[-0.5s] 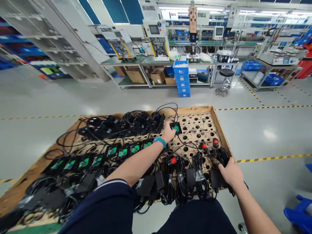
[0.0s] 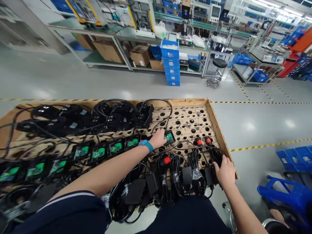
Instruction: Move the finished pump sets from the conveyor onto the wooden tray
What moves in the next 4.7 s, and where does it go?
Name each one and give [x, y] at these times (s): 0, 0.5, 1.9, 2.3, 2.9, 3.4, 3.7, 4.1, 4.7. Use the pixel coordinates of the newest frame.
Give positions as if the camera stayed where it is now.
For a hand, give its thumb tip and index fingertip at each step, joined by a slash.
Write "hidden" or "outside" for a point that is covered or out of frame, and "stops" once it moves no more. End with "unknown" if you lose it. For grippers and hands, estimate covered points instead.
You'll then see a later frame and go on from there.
black pump set with cable and red plug: [193, 148] [183, 147] [139, 132] [159, 139] [160, 143] [163, 141] [162, 139] [163, 142] [159, 143]
left hand: [164, 140]/[165, 134] [159, 143]/[159, 138] unknown
right hand: [215, 163]/[222, 156] [212, 172]/[216, 164] [126, 130]/[124, 124] [162, 137]/[166, 132] [161, 148]/[165, 141] [139, 149]/[138, 146] [148, 151]/[148, 151] [146, 153]/[148, 153] [149, 130]/[150, 127]

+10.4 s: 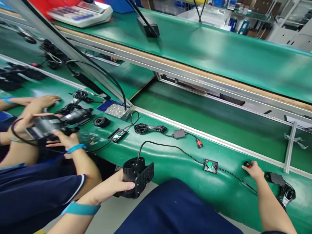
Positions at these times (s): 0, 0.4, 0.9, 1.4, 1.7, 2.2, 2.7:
black pump set with cable and red plug: [211, 166] [207, 167] [168, 168] [168, 171] [177, 180] [194, 197] [214, 168]
left hand: [134, 184]/[142, 174] [151, 182]/[159, 164] [150, 168]/[157, 153] [161, 181]/[171, 163] [169, 191]/[180, 169] [189, 212]/[196, 192] [191, 168]/[174, 164]
right hand: [243, 164]/[251, 163] [213, 178]/[218, 171] unknown

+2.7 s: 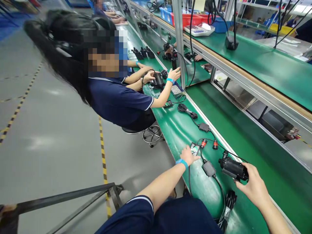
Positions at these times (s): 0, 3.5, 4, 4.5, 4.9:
black pump set with cable and red plug: [219, 169] outside outside hidden hidden

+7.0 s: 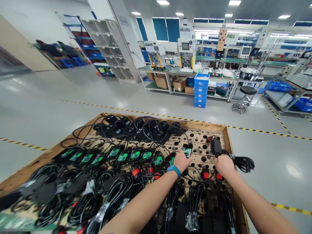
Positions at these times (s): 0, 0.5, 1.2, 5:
black pump set with cable and red plug: [202, 151] [199, 156] [195, 158] hidden
left hand: [191, 156]/[183, 152] [193, 159]/[184, 157] [192, 165]/[180, 157] unknown

